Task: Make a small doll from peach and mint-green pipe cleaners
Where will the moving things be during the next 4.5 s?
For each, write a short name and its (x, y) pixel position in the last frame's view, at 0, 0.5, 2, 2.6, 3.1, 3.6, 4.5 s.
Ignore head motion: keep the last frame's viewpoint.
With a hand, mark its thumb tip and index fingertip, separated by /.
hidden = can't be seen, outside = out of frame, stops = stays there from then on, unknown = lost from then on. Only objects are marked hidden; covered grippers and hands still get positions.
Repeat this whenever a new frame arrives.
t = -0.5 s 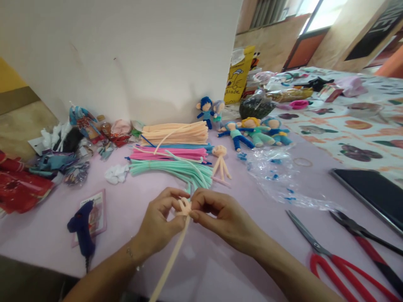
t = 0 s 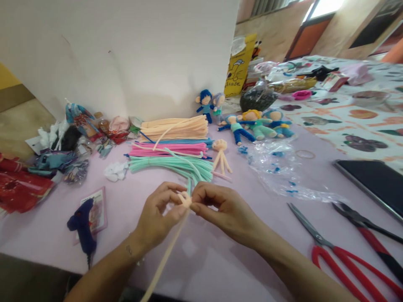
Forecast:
mint-green pipe cleaner: (192, 164) (193, 165) (197, 166) (191, 173) (192, 174) (195, 167) (193, 162)
left hand: (186, 206)/(184, 212) (187, 204)/(180, 211) (186, 207)/(178, 203) (183, 210)/(189, 196) (187, 211)/(189, 203) (178, 198)/(181, 191) (186, 207)/(181, 200)
right hand: (191, 201)/(197, 211) (188, 200)/(190, 208) (197, 204)/(199, 214) (195, 206)/(200, 216) (194, 204)/(192, 212) (195, 201)/(193, 209) (194, 210)/(189, 219)

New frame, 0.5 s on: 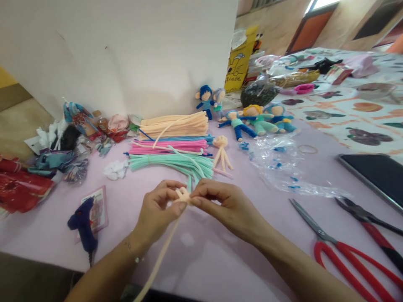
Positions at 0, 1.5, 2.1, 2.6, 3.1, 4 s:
mint-green pipe cleaner: (193, 162) (197, 163) (191, 170) (193, 172) (195, 165) (193, 160)
left hand: (187, 201)/(180, 209) (187, 204)/(179, 201) (183, 208)/(190, 194) (187, 209)/(190, 201) (178, 196)/(181, 188) (187, 205)/(181, 198)
right hand: (188, 197)/(191, 205) (197, 202)/(200, 211) (196, 204)/(200, 214) (194, 202)/(193, 209) (195, 199)/(193, 207) (195, 208)/(190, 216)

